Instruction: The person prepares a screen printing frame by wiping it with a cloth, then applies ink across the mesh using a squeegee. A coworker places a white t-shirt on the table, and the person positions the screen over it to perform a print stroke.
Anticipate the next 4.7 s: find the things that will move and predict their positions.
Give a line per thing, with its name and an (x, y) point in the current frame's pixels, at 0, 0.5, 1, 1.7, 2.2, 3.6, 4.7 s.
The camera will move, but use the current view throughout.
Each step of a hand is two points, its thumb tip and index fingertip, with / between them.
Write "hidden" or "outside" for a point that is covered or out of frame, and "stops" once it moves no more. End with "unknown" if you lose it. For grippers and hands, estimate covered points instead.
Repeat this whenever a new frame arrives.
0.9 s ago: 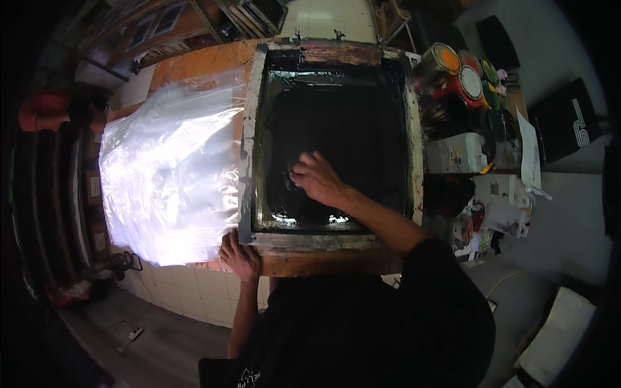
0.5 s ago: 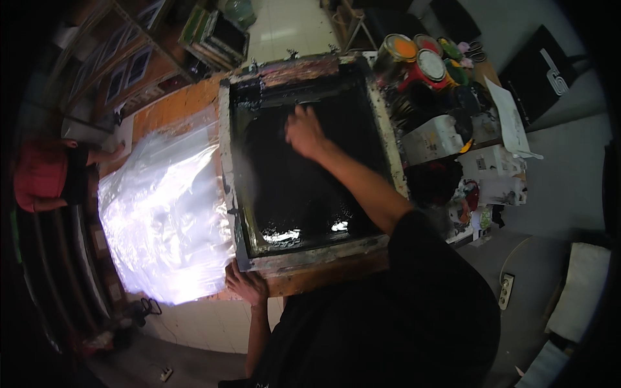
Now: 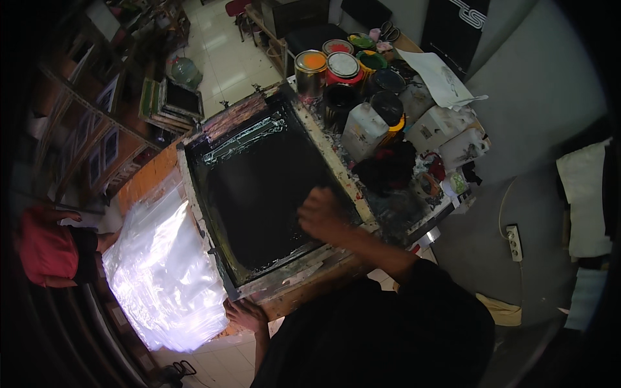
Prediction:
small dark wiping cloth: (312, 201) (403, 67) (404, 70) (404, 70) (404, 70) hidden hidden
left hand: (242, 299)/(229, 297) (241, 299)/(230, 298) (241, 302)/(228, 301) (240, 297)/(228, 297) (240, 299)/(228, 298) (245, 299)/(234, 293) (257, 295)/(244, 295)
right hand: (307, 222)/(306, 217) (400, 75)/(407, 70) (422, 105)/(424, 99) (407, 162)/(407, 170) (416, 151)/(412, 143) (394, 216)/(404, 202) (388, 226)/(385, 217)

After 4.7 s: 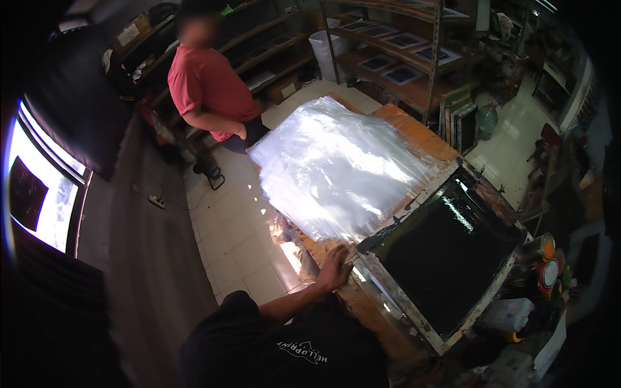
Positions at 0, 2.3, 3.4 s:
left hand: (350, 263)/(347, 250) (133, 320)/(99, 282) (378, 263)/(381, 271)
right hand: (431, 363)/(436, 359) (452, 361)/(458, 364) (450, 379)/(447, 383)

